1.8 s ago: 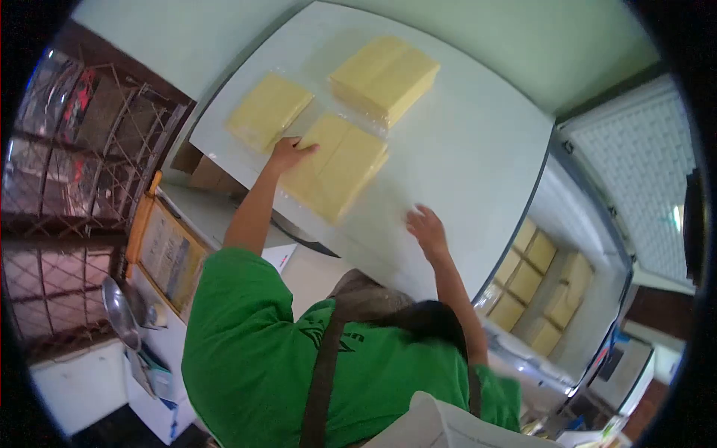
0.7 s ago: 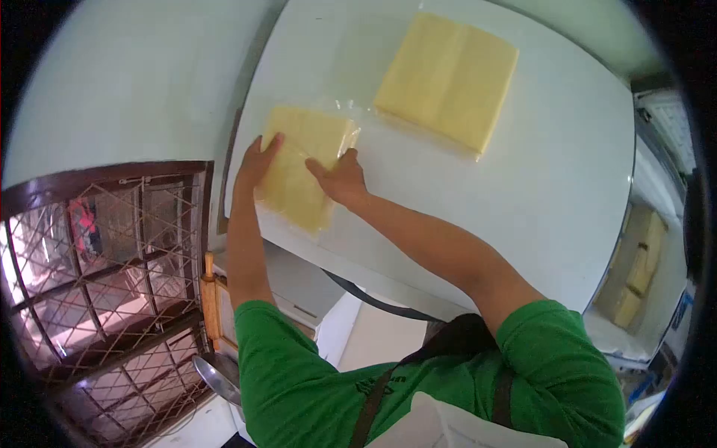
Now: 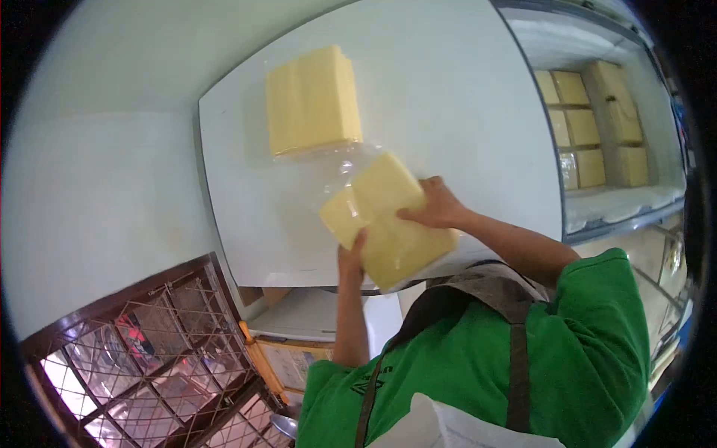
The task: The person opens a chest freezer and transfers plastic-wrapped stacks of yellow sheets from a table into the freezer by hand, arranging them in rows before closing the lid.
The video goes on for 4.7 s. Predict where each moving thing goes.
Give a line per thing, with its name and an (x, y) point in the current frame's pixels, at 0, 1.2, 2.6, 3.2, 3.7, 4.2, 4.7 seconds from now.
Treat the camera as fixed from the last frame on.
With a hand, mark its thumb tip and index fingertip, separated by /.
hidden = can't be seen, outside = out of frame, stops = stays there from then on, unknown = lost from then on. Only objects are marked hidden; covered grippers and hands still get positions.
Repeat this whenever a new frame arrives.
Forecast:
plastic-wrapped stack of yellow sheets: (389, 221) (618, 169) (509, 178) (515, 172) (520, 175) stops
left hand: (362, 227)/(360, 221) (608, 151)/(603, 158) (494, 171)/(492, 177) (494, 153)/(491, 157) (506, 155)/(495, 152) (594, 99)/(590, 98) (389, 93)/(359, 81)
right hand: (402, 213)/(414, 187) (630, 147)/(620, 151) (503, 161)/(503, 154) (525, 152)/(527, 151) (534, 156)/(532, 150) (598, 160)/(596, 159) (621, 174)/(619, 168)

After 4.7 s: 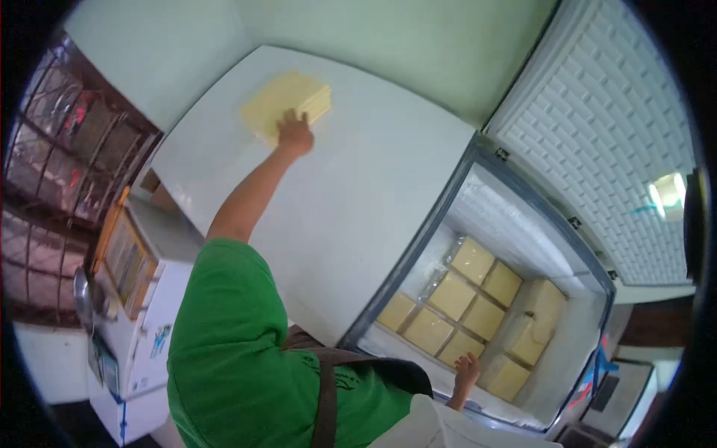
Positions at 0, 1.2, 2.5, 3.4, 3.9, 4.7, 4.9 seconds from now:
plastic-wrapped stack of yellow sheets: (286, 108) (286, 108) (234, 174) (474, 329) (462, 286) (442, 252) (438, 245)
thin plastic-wrapped pack of yellow sheets: (286, 99) (322, 217) stops
left hand: (311, 133)/(305, 112) (272, 109)/(268, 103) (210, 161)/(222, 166) (456, 307)/(451, 310) (443, 279)/(441, 286) unknown
right hand: (463, 355)/(467, 351) (335, 226)/(351, 227) (243, 168)/(265, 181) (484, 347)/(483, 331) (469, 294)/(468, 285) unknown

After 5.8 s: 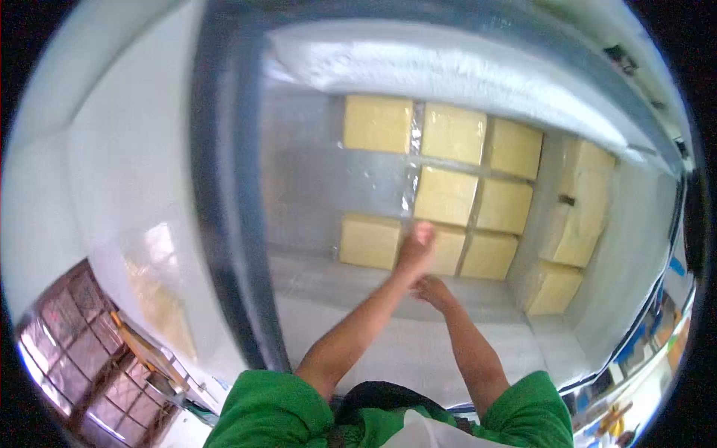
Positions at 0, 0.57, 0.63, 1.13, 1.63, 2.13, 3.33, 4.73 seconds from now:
thin plastic-wrapped pack of yellow sheets: (160, 305) (160, 305) (160, 305) (160, 305) (160, 305) (170, 309) outside (369, 181)

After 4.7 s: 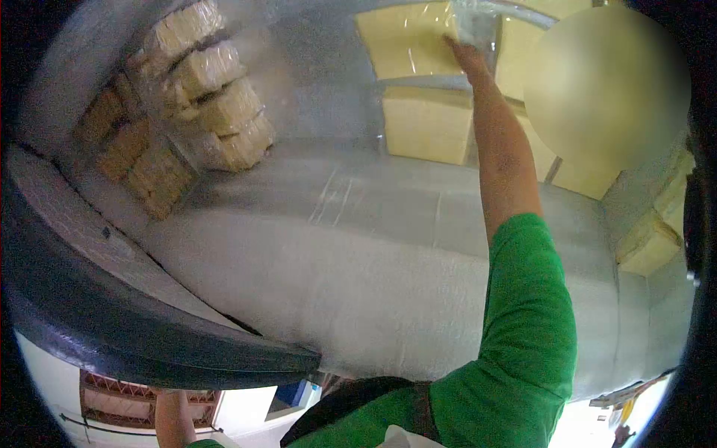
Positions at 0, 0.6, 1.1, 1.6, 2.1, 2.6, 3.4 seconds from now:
right hand: (449, 31)/(452, 42) (456, 59)/(464, 57) (526, 213)/(531, 208) (453, 407)/(456, 403) (402, 399)/(409, 393) unknown

